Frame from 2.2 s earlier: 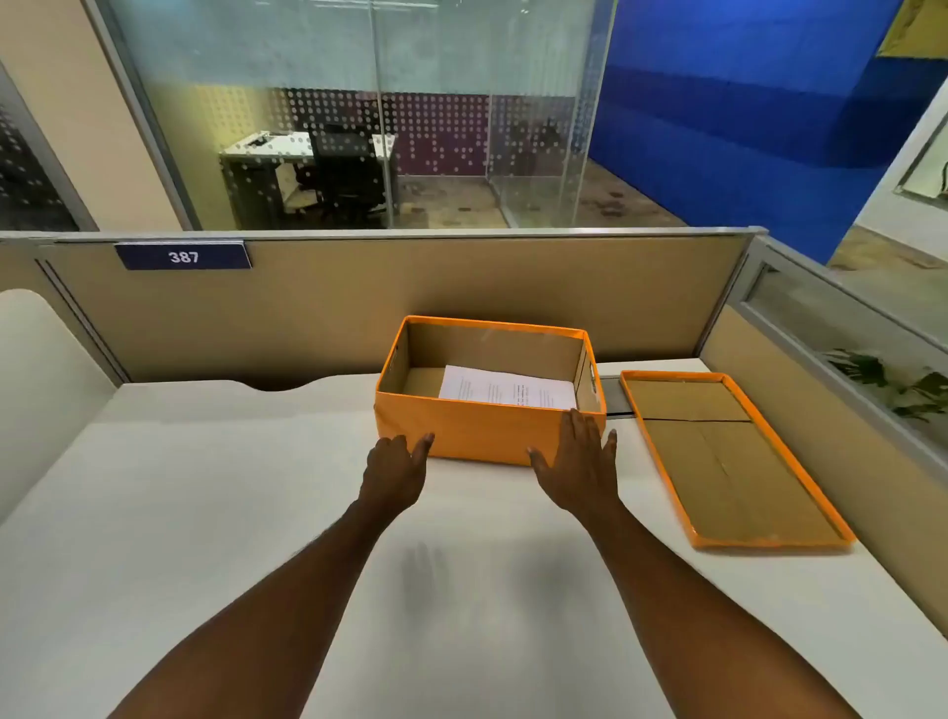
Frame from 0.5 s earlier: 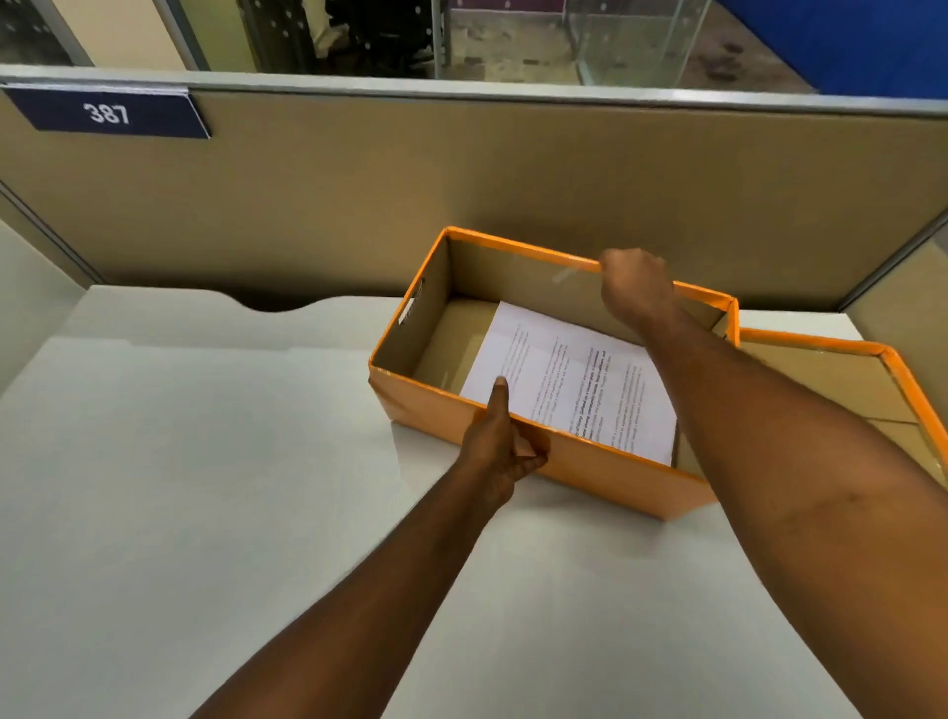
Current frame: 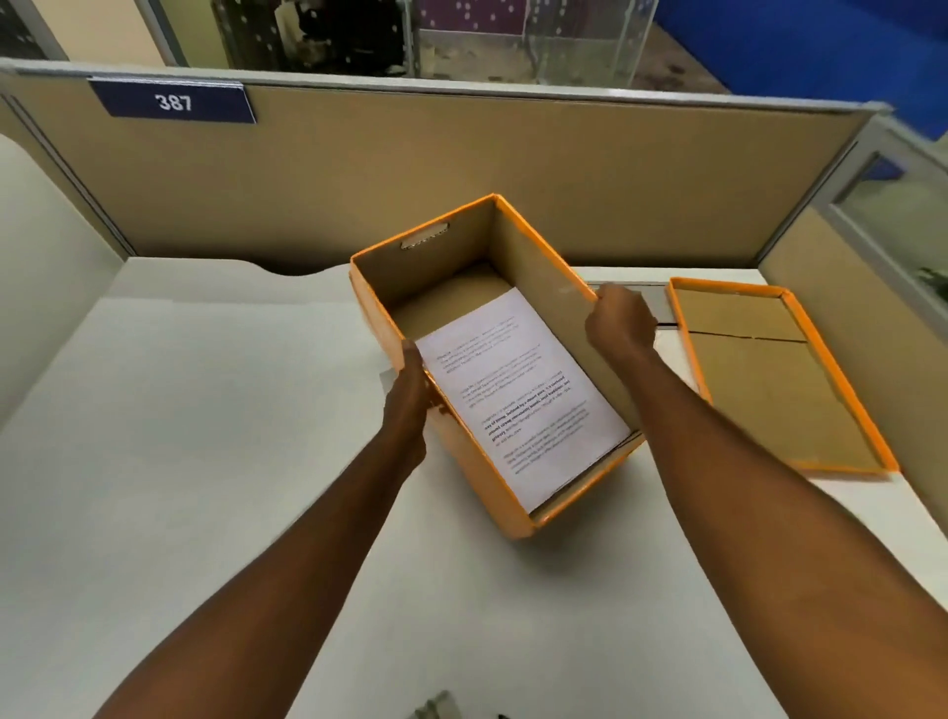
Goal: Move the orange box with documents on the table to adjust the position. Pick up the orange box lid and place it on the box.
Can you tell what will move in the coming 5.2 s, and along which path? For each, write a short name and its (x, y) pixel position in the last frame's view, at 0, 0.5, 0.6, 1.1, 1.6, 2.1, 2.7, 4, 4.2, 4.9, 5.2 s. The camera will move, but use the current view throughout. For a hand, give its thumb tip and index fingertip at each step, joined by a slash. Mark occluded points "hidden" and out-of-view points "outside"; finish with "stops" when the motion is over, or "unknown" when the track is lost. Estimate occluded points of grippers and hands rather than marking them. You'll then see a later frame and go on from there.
orange cardboard box: (496, 368) (456, 509) (450, 541) (439, 583) outside stops
orange box lid: (770, 371) (770, 371) (770, 371) (770, 371) (770, 371) (770, 371) (724, 379) (693, 406) (706, 378) (696, 281) (633, 277)
left hand: (414, 344)/(445, 362) (341, 423)/(380, 436) (343, 437)/(384, 455) (366, 471)/(392, 499) (468, 485)/(454, 468) (731, 431)/(705, 466) (720, 380)/(709, 399) (668, 388)/(655, 404) (659, 372)/(644, 386) (936, 261)/(807, 288) (681, 301)/(656, 290)
right hand: (607, 311)/(600, 309) (602, 452)/(597, 450) (601, 480)/(595, 481) (595, 523)/(593, 523) (619, 488)/(612, 533) (747, 469)/(751, 485) (834, 390)/(858, 391) (873, 443)/(868, 430) (907, 389)/(903, 390) (808, 389)/(832, 324) (623, 430)/(702, 347)

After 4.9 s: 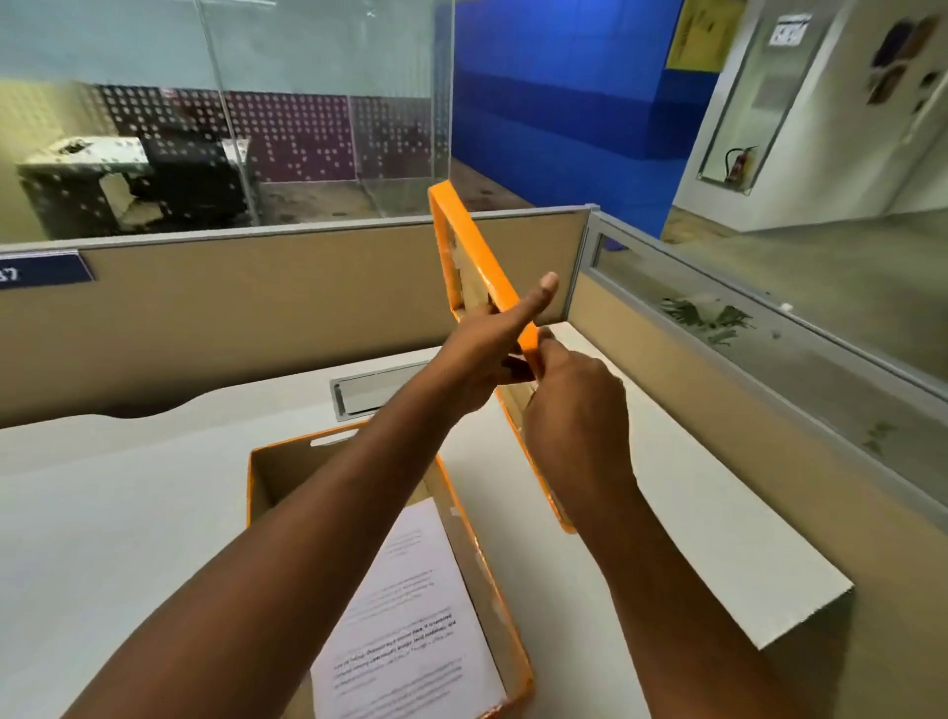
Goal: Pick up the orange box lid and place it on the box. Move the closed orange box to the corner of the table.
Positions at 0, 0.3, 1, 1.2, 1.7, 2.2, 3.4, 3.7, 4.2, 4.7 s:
orange box lid: (496, 334) (435, 347) (395, 473) (383, 506) (370, 561) (373, 576) (363, 570) stops
left hand: (555, 287)/(531, 318) (455, 341)/(443, 339) (306, 463)/(289, 459) (295, 507)/(278, 493) (265, 591)/(226, 562) (262, 599)/(236, 568) (253, 576)/(249, 562) (259, 580)/(249, 561) (260, 585)/(237, 569) (257, 546)/(216, 528)
right hand: (530, 371)/(534, 332) (420, 422)/(463, 362) (465, 463)/(483, 472) (460, 491)/(477, 497) (457, 565)/(473, 548) (458, 580)/(477, 562) (435, 550)/(466, 519) (435, 552)/(468, 519) (437, 554)/(467, 525) (433, 509)/(463, 470)

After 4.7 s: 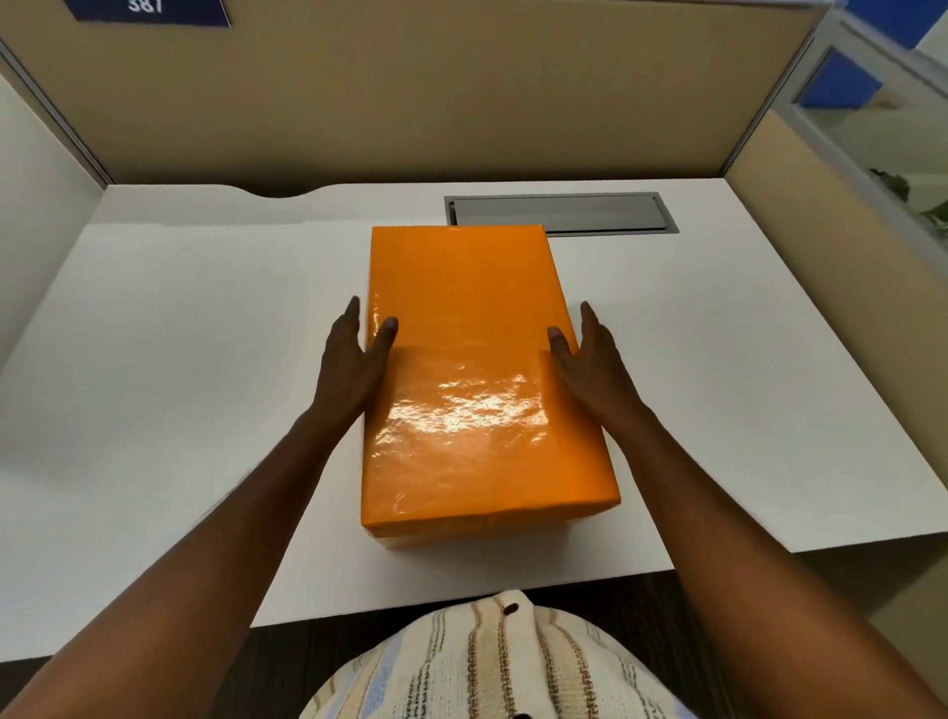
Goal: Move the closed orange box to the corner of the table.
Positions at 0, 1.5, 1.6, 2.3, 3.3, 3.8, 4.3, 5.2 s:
orange cardboard box: (477, 535) (477, 535) (477, 535) (495, 529) (218, 394) (53, 305) (31, 287) (24, 270)
orange box lid: (476, 368) (478, 371) (478, 371) (476, 369) (244, 267) (73, 188) (37, 175) (11, 155)
left hand: (389, 318)/(351, 297) (366, 295)/(347, 300) (381, 334)/(366, 331) (354, 377)/(357, 376) (107, 287)/(135, 292) outside outside outside
right hand: (551, 329)/(586, 301) (579, 330)/(586, 325) (580, 361)/(588, 359) (608, 372)/(583, 361) (344, 274)/(365, 271) (187, 207)/(209, 200) (160, 201)/(192, 189) (152, 190)/(181, 180)

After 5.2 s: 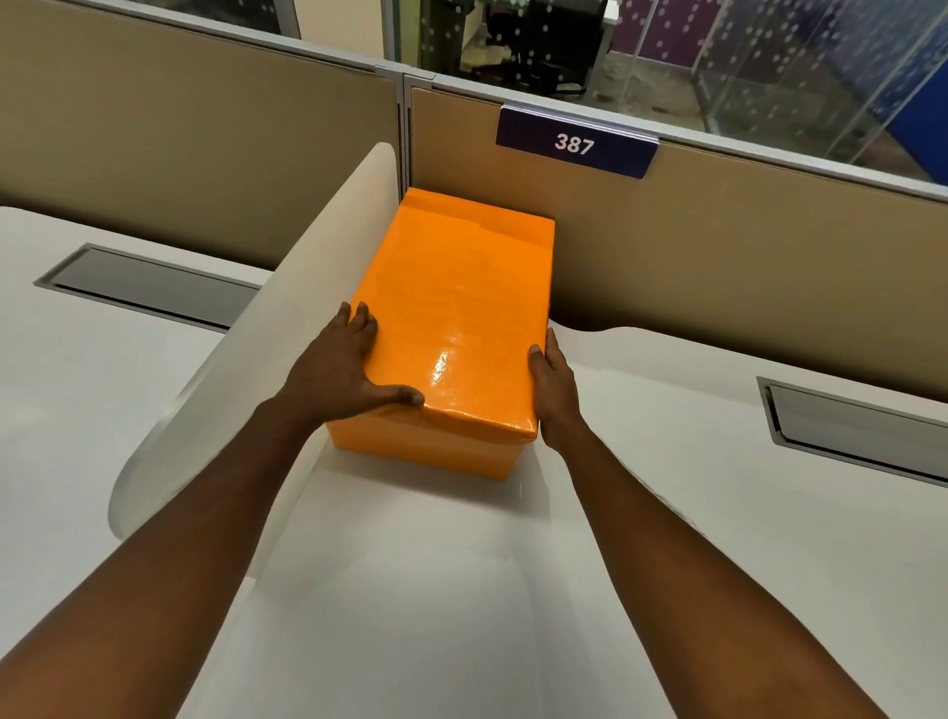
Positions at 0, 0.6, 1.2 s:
orange cardboard box: (432, 445) (431, 451) (396, 457)
left hand: (421, 396)/(372, 313) (402, 419)/(390, 344) (516, 432)/(501, 368)
right hand: (537, 348)/(551, 332) (514, 368)/(538, 367) (578, 455)/(614, 440)

